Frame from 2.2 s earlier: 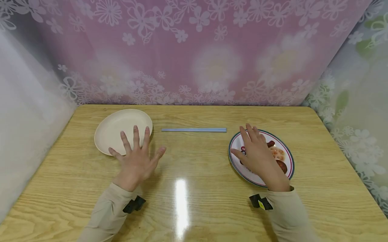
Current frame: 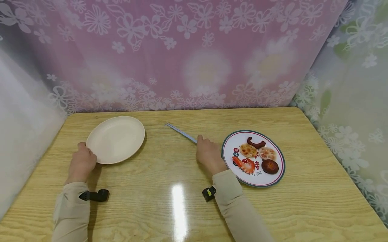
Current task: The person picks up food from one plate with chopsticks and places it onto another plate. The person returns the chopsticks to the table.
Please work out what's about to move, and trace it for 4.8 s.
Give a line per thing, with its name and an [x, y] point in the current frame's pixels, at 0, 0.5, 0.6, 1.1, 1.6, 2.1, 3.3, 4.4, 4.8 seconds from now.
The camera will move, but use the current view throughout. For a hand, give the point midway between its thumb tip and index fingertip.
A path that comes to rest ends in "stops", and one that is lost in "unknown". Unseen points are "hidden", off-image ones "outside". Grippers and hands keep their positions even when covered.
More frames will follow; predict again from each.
pair of light blue chopsticks: [192, 138] [193, 136] [194, 134] [197, 144] [226, 144] [262, 145] [284, 150] [279, 149] [278, 150]
right hand: [205, 145] [195, 147] [195, 148] [182, 161] [218, 138] [258, 135] [283, 143] [278, 141] [282, 140]

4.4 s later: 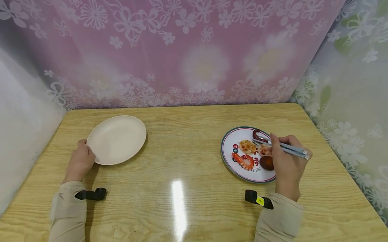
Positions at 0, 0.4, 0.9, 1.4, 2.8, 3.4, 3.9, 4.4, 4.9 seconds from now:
pair of light blue chopsticks: [278, 145] [278, 146] [278, 146] [276, 145] [264, 142] [258, 141] [252, 142] [247, 140] [239, 141]
dark red octopus tentacle: [257, 137] [256, 139] [252, 136] [248, 133] [236, 130] [229, 129] [223, 129] [218, 129] [211, 127]
right hand: [277, 138] [281, 136] [280, 135] [276, 134] [264, 131] [257, 130] [251, 130] [245, 129] [238, 128]

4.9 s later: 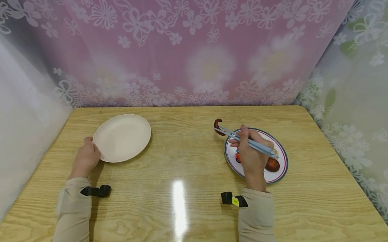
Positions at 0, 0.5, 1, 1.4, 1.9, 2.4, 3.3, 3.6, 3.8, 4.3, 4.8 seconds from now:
pair of light blue chopsticks: [244, 141] [236, 141] [230, 142] [224, 142] [218, 143] [210, 143] [186, 149] [179, 153] [177, 153] [159, 153] [137, 159]
dark red octopus tentacle: [217, 127] [211, 127] [206, 129] [202, 129] [194, 130] [189, 131] [167, 133] [161, 135] [158, 135] [139, 136] [116, 142]
right hand: [242, 129] [234, 130] [227, 131] [221, 133] [214, 134] [207, 135] [184, 145] [177, 149] [174, 149] [155, 149] [136, 153]

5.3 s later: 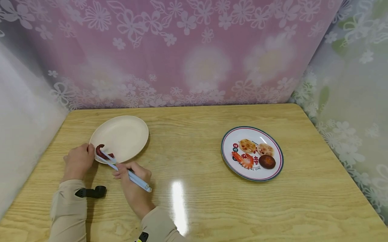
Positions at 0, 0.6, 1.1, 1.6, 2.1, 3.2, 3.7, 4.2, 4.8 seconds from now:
pair of light blue chopsticks: [124, 170] [129, 167] [173, 151] [228, 147] [273, 157] [268, 156] [272, 157] [272, 156] [269, 154]
round golden-brown grilled food piece: [247, 147] [247, 147] [247, 147] [247, 147] [247, 147] [244, 142] [244, 145] [241, 145] [235, 142]
right hand: [122, 166] [130, 163] [178, 146] [233, 139] [280, 148] [274, 146] [276, 147] [279, 146] [274, 143]

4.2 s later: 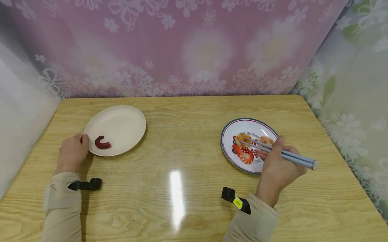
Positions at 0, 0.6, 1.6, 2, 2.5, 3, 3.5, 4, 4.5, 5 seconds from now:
pair of light blue chopsticks: [275, 151] [272, 150] [270, 148] [266, 146] [262, 142] [244, 137] [225, 134] [210, 134] [201, 134] [179, 136]
round golden-brown grilled food piece: [244, 141] [237, 137] [231, 132] [228, 127] [220, 121] [204, 117] [185, 118] [173, 121] [165, 121] [143, 120]
right hand: [283, 141] [278, 138] [274, 135] [272, 133] [266, 130] [248, 125] [229, 124] [214, 124] [205, 124] [186, 127]

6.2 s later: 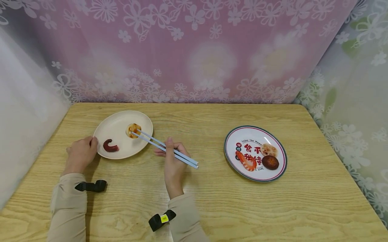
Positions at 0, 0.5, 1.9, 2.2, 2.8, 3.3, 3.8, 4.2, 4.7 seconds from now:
pair of light blue chopsticks: [164, 147] [157, 149] [153, 149] [158, 148] [193, 138] [199, 138] [211, 137] [226, 139] [255, 146]
round golden-brown grilled food piece: [133, 131] [128, 135] [122, 140] stops
right hand: [170, 142] [163, 146] [157, 145] [162, 143] [197, 132] [202, 130] [215, 128] [229, 130] [259, 134]

